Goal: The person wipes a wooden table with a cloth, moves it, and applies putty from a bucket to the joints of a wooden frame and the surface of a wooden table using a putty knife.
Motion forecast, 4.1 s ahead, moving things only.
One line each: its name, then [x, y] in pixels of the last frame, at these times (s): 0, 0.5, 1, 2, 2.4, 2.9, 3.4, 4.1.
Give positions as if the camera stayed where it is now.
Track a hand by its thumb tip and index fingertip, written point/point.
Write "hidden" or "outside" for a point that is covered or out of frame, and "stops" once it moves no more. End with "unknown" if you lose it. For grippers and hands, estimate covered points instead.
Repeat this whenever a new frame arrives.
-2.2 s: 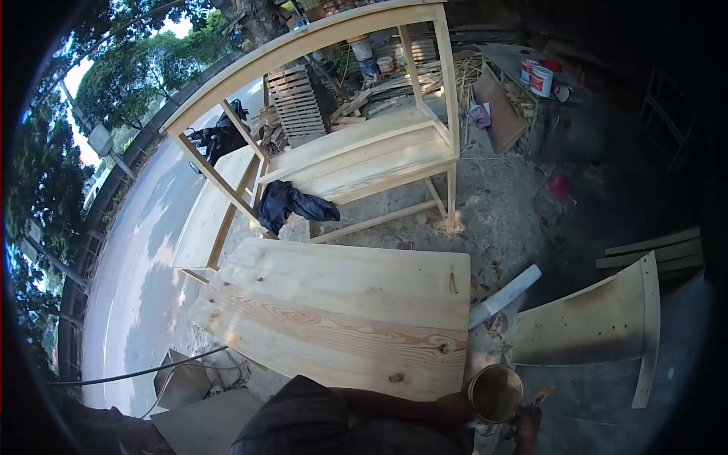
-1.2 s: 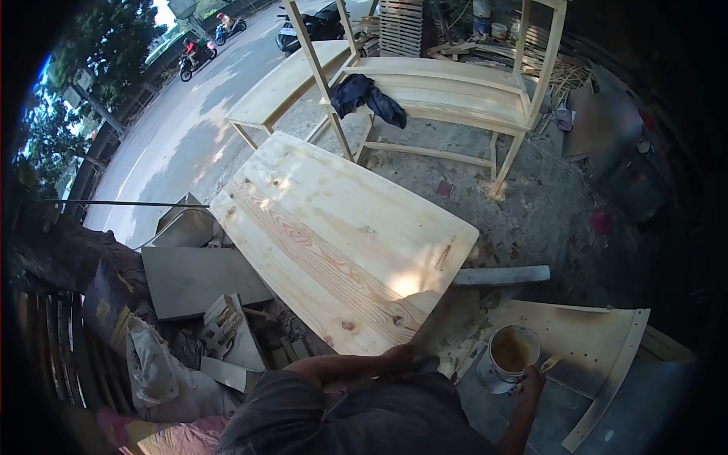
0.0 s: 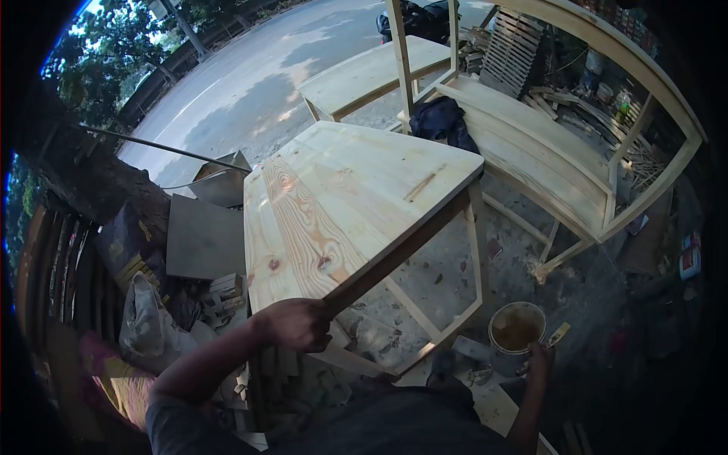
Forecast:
pine table with knotty top: [353, 222] [316, 184] [288, 177] stops
white putty bucket with red label: [516, 333] [448, 283] [344, 279] [313, 276] [308, 275] [304, 280] [306, 296] [306, 296]
putty knife: [549, 344] [499, 282] [402, 255] [313, 143] [314, 141] [216, 217] [199, 240] [191, 235]
left hand: [321, 343]/[313, 338] [270, 209]/[257, 219] [310, 263]/[307, 263] [293, 278]/[289, 275] [294, 278]/[291, 273] [293, 280]/[290, 276] [292, 280]/[288, 271] [292, 283]/[290, 281]
right hand: [530, 346]/[535, 345] [482, 292]/[488, 284] [386, 275]/[395, 264] [331, 152]/[318, 142] [328, 145]/[317, 138] [233, 227]/[219, 207] [211, 260]/[205, 236] [201, 256]/[203, 239]

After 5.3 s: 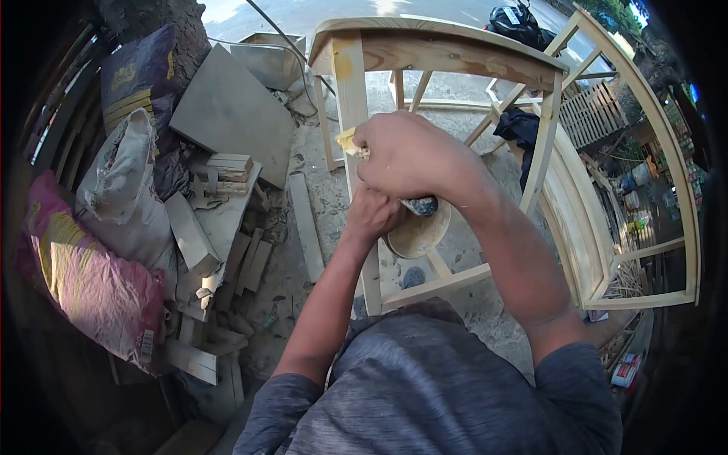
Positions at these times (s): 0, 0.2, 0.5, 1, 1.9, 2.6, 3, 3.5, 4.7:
white putty bucket with red label: [416, 224] [416, 201] [417, 185] [417, 175] [402, 141] [399, 138] [397, 136] [395, 128] [396, 122]
putty knife: [362, 150] [466, 171] [423, 186] [405, 167] [381, 234] [375, 225] [369, 240] [409, 278] [470, 237]
left hand: [403, 193]/[405, 186] [398, 169]/[392, 176] [401, 149]/[390, 148] [399, 140]/[387, 139] [380, 104]/[373, 108] [379, 98]/[374, 101] [377, 96]/[373, 97] [376, 91]/[367, 90] [384, 84]/[373, 82]
right hand: [372, 147]/[373, 127] [467, 196]/[464, 172] [430, 205]/[430, 208] [396, 185]/[395, 177] [389, 264]/[385, 235] [380, 258]/[381, 236] [377, 275]/[378, 249] [413, 303]/[413, 281] [468, 259]/[474, 241]

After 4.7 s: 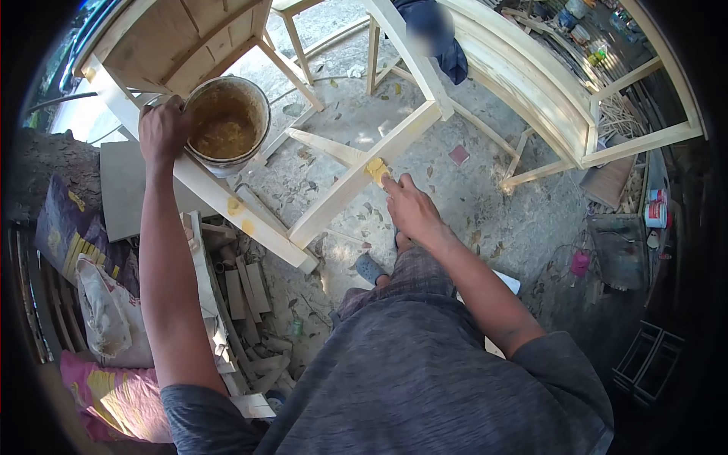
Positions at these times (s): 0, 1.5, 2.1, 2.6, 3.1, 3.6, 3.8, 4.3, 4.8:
pine table with knotty top: [245, 74] [275, 27] [268, 18] [263, 9] [250, 13] stops
white putty bucket with red label: [225, 124] [234, 125] [244, 134] [275, 157] stops
putty knife: [383, 177] [462, 112] [470, 114] outside outside outside outside outside outside
left hand: [185, 106]/[178, 112] [192, 109]/[183, 116] [207, 115]/[195, 127] [236, 146]/[226, 156] [232, 153]/[226, 155] [237, 152]/[228, 157] [235, 153]/[228, 159] [234, 157]/[227, 160] [230, 158]/[225, 159]
right hand: [394, 203]/[390, 179] [472, 136]/[466, 121] [483, 130]/[476, 119] outside outside outside outside outside outside

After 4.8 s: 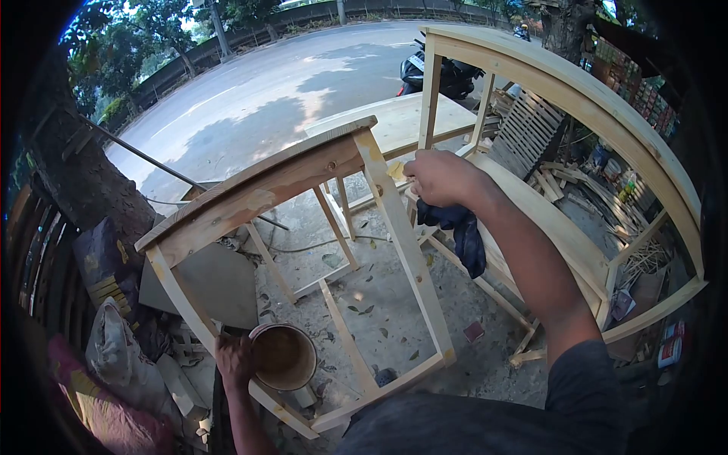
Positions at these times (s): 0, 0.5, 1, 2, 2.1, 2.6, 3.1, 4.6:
pine table with knotty top: [284, 222] [285, 212] [285, 209] [350, 180] [360, 178] [362, 198] [365, 200] hidden
white putty bucket with red label: [281, 356] [280, 351] [278, 348] [358, 258] [360, 242] [360, 261] [367, 256] hidden
putty knife: [403, 174] [401, 191] [389, 189] [467, 214] [466, 218] [460, 206] [443, 215] [421, 159]
left hand: [251, 346]/[247, 346] [253, 340]/[245, 343] [251, 339]/[244, 340] [317, 222]/[315, 210] [324, 206]/[321, 196] [327, 223]/[327, 217] [336, 222]/[335, 213] unknown
right hand: [415, 189]/[414, 179] [410, 204]/[408, 193] [399, 201]/[400, 191] [473, 221]/[457, 215] [473, 229]/[456, 220] [468, 212]/[451, 203] [452, 218]/[438, 211] [437, 175]/[425, 169]

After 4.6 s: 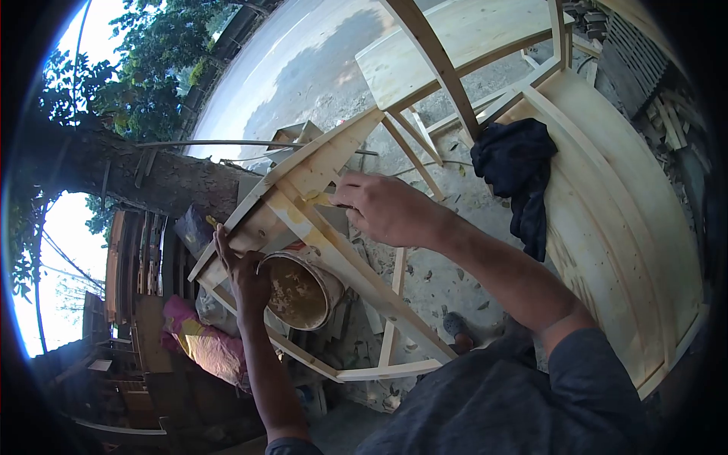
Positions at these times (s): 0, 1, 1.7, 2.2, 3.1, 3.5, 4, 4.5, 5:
pine table with knotty top: hidden [306, 214] [307, 218] [322, 199] [317, 186] [318, 188] [320, 176] [283, 194] [291, 250]
white putty bucket with red label: hidden [301, 289] [299, 289] [272, 250] [259, 214] [259, 214] [270, 214] [284, 271] [313, 348]
putty knife: [328, 200] [317, 200] [360, 249] [481, 348] [458, 353] [453, 351] [473, 359] [448, 274] [325, 254]
right hand: [353, 221]/[340, 211] [344, 210]/[333, 203] [375, 237]/[361, 227] [487, 357]/[480, 344] [470, 360]/[461, 352] [471, 361]/[461, 356] [485, 365]/[479, 356] [425, 279]/[437, 276] [293, 246]/[308, 242]

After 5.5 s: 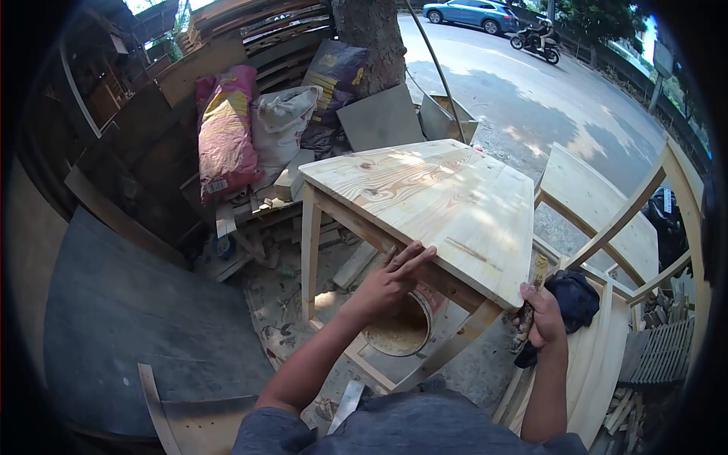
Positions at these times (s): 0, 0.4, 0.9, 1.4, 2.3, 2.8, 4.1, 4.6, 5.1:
pine table with knotty top: [427, 216] [408, 271] [394, 293] [361, 276] [337, 270] stops
white putty bucket with red label: [400, 320] [331, 392] [313, 417] [284, 416] [290, 454] [323, 448] [283, 437] [280, 426] [273, 432]
putty knife: [531, 298] [443, 393] [389, 424] [332, 396] [270, 351] [316, 376] [284, 432] [339, 329] [334, 320]
left hand: [409, 291]/[412, 287] [341, 369]/[341, 367] [315, 399]/[316, 397] [274, 407]/[276, 401] [264, 452]/[263, 445] [291, 451]/[289, 450] [260, 420]/[260, 412] [251, 416]/[250, 409] [246, 421]/[245, 415]
right hand: [526, 282]/[517, 287] [427, 389]/[427, 385] [375, 428]/[378, 420] [326, 404]/[332, 394] [271, 361]/[277, 354] [316, 387]/[319, 375] [293, 446]/[296, 441] [346, 344]/[342, 329] [327, 342]/[329, 325]

